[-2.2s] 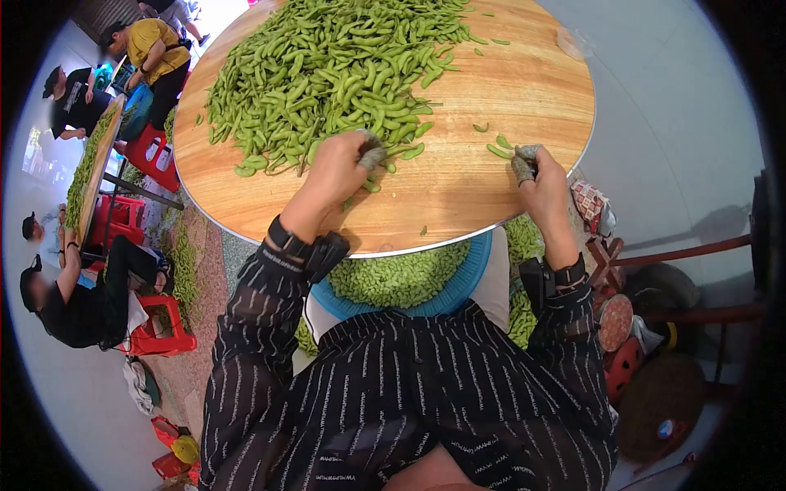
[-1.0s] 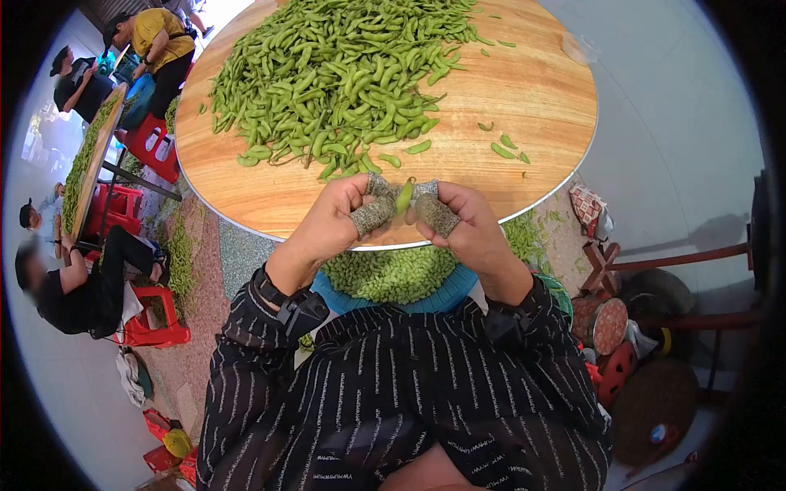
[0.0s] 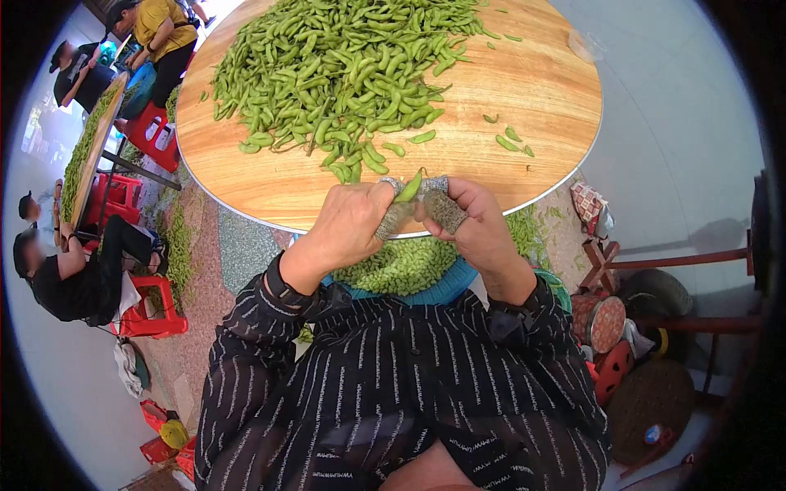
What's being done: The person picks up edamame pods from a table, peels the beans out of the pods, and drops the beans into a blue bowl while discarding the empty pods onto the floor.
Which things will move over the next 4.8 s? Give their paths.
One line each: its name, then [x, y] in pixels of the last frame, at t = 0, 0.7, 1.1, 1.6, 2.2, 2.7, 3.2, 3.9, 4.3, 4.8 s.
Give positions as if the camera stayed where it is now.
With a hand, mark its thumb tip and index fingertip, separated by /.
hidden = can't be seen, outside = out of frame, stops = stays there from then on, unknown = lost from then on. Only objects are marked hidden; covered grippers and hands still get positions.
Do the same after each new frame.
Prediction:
green edamame pod: [410, 188] [415, 192] [408, 194] [405, 205] [454, 162] [500, 127] stops
green edamame pod: hidden hidden hidden hidden hidden hidden [381, 120] [410, 177] [417, 173] [418, 178]
left hand: [393, 216]/[386, 199] [416, 219]/[399, 214] [387, 178]/[401, 207] [398, 210]/[403, 211] [381, 201]/[383, 189] [364, 123]/[365, 121] [371, 153]/[375, 149] [389, 205]/[387, 199] [400, 205]/[388, 190] [394, 183]/[398, 202]
right hand: [427, 212]/[420, 208] [424, 209]/[418, 204] [422, 208]/[417, 204] [416, 221]/[411, 218] [471, 167]/[466, 155] [499, 181]/[494, 158] [441, 182]/[427, 173] [422, 191]/[413, 191] [433, 202]/[418, 189] [426, 194]/[417, 186]

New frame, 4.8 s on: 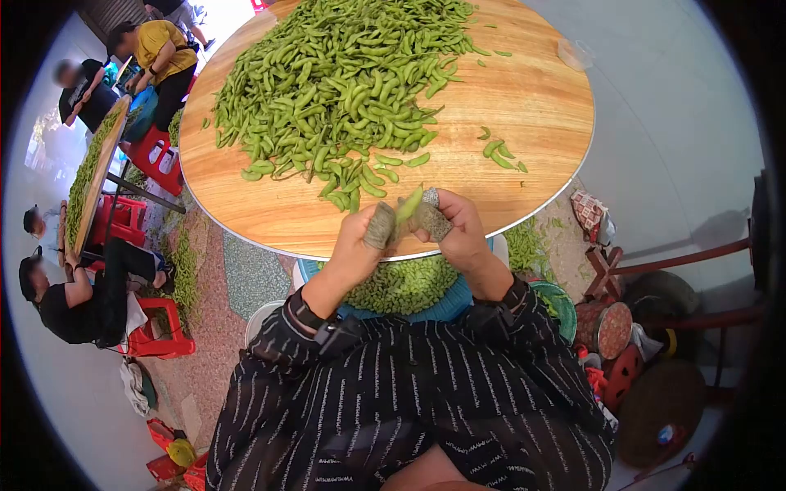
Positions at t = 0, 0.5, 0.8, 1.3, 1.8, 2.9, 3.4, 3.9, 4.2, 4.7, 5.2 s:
green edamame pod: [409, 205] [400, 217] [402, 226] [404, 222] [397, 224] [502, 125] stops
green edamame pod: hidden hidden hidden hidden hidden hidden hidden [392, 162] [399, 184] [400, 198] [403, 205]
left hand: [388, 209]/[394, 226] [388, 218]/[393, 232] [378, 211]/[395, 224] [403, 234]/[403, 230] [392, 241]/[398, 232] [364, 117]/[361, 107] [355, 107]/[358, 98] [369, 147]/[370, 138] [390, 202]/[391, 186] [388, 221]/[389, 210] [397, 227]/[389, 214]
right hand: [420, 218]/[411, 211] [413, 227]/[405, 221] [411, 235]/[404, 232] [416, 235]/[408, 231] [421, 233]/[410, 226] [510, 164]/[512, 149] [447, 205]/[444, 190] [419, 201]/[407, 176] [422, 209]/[410, 196] [418, 221]/[406, 207] [419, 216]/[409, 208]

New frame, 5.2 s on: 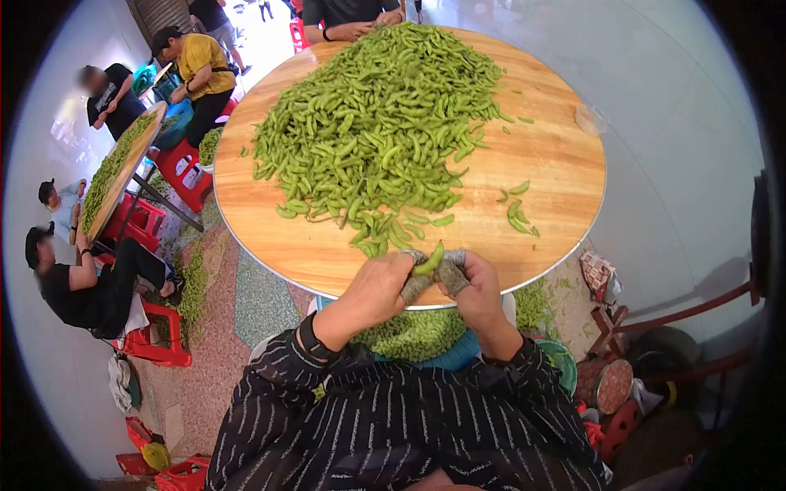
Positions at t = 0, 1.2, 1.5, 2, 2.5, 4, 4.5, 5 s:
green edamame pod: [430, 260] [428, 278] [432, 283] [433, 282] [430, 287] [427, 293] [421, 301] [424, 301]
left hand: [424, 279]/[417, 267] [434, 296]/[430, 283] [422, 299]/[417, 286] [428, 300]/[421, 296] [427, 299]/[419, 297] [410, 313]/[412, 299] [425, 315]/[414, 301] [414, 304]/[417, 303]
right hand: [442, 271]/[435, 263] [439, 293]/[432, 289] [437, 293]/[432, 296] [434, 294]/[429, 300] [437, 294]/[433, 301] [439, 305]/[437, 303] [439, 313]/[433, 309] [438, 312]/[433, 310]

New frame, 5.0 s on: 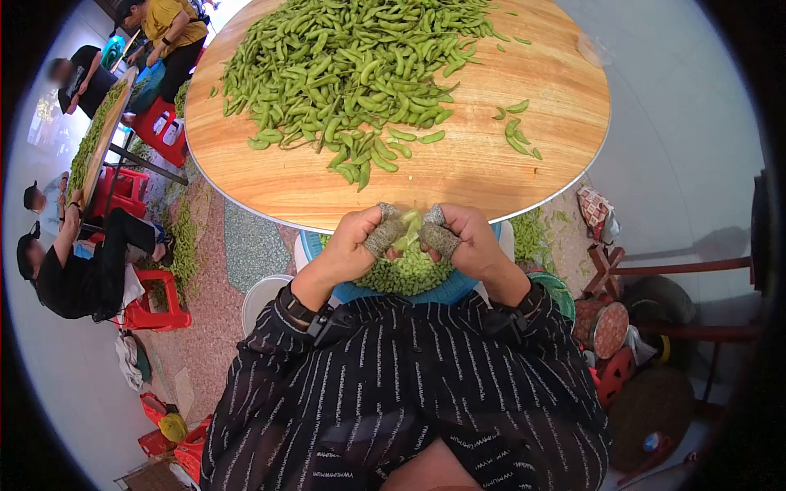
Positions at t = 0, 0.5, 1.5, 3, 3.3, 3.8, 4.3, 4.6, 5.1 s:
green edamame pod: [411, 226] [412, 224] [503, 128] stops
left hand: [402, 232]/[405, 230] [408, 224]/[407, 222] [383, 138]/[386, 127] [407, 195]/[411, 175] [413, 209]/[409, 189] [401, 220]/[401, 202] [396, 224]/[402, 208] [413, 225]/[407, 214] [421, 197]/[412, 190]
right hand: [429, 241]/[423, 238] [434, 242]/[433, 233] [514, 152]/[515, 139] [448, 178]/[434, 168] [455, 195]/[443, 183] [451, 207]/[440, 207] [443, 203]/[434, 211] [436, 211]/[431, 206] [431, 214]/[429, 212]

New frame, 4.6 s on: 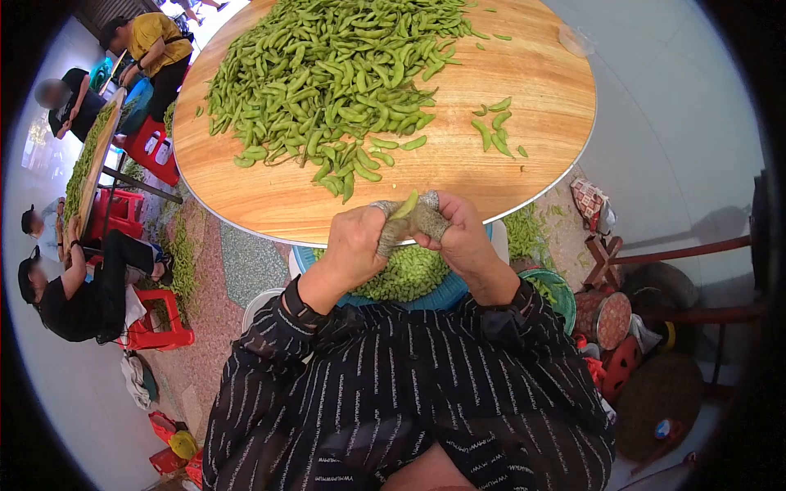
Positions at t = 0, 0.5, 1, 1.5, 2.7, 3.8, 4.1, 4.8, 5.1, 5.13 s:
green edamame pod: [405, 205] [402, 204] [395, 199] [388, 193] [403, 195] [409, 192] [407, 194] [412, 201] [418, 204] [417, 205]
left hand: [398, 234]/[391, 224] [402, 206]/[393, 199] [394, 204]/[394, 209] [391, 199]/[395, 193] [401, 215]/[397, 204] [392, 221]/[396, 209] [395, 216]/[393, 212] [395, 229]/[398, 214] [396, 232]/[392, 221] [397, 233]/[393, 222]
right hand: [418, 220]/[412, 215] [414, 222]/[412, 220] [413, 225]/[412, 216] [415, 208]/[415, 202] [421, 216]/[408, 205] [424, 205]/[415, 199] [416, 208]/[410, 210] [425, 214]/[414, 216] stops

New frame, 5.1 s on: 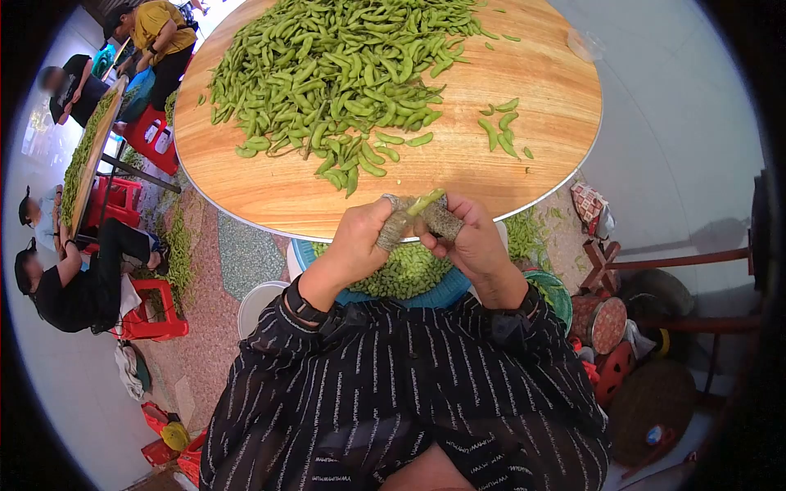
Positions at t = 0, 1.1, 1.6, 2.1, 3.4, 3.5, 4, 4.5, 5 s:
green edamame pod: [424, 203] [427, 208] [425, 202] [426, 201] [421, 180] [423, 175] [414, 182] [403, 183] [407, 188]
left hand: [402, 229]/[399, 219] [405, 228]/[411, 228] [412, 224]/[410, 219] [412, 232]/[403, 222] [393, 195]/[393, 185] [394, 195]/[391, 180] [398, 207]/[395, 191] [370, 193]/[374, 182] [415, 189]/[407, 181]
right hand: [431, 210]/[422, 218] [430, 220]/[422, 221] [423, 216]/[417, 211] [422, 220]/[414, 212] [425, 190]/[419, 190] [425, 194]/[417, 190] [414, 214]/[408, 209] [437, 187]/[432, 184] [448, 199]/[442, 188]

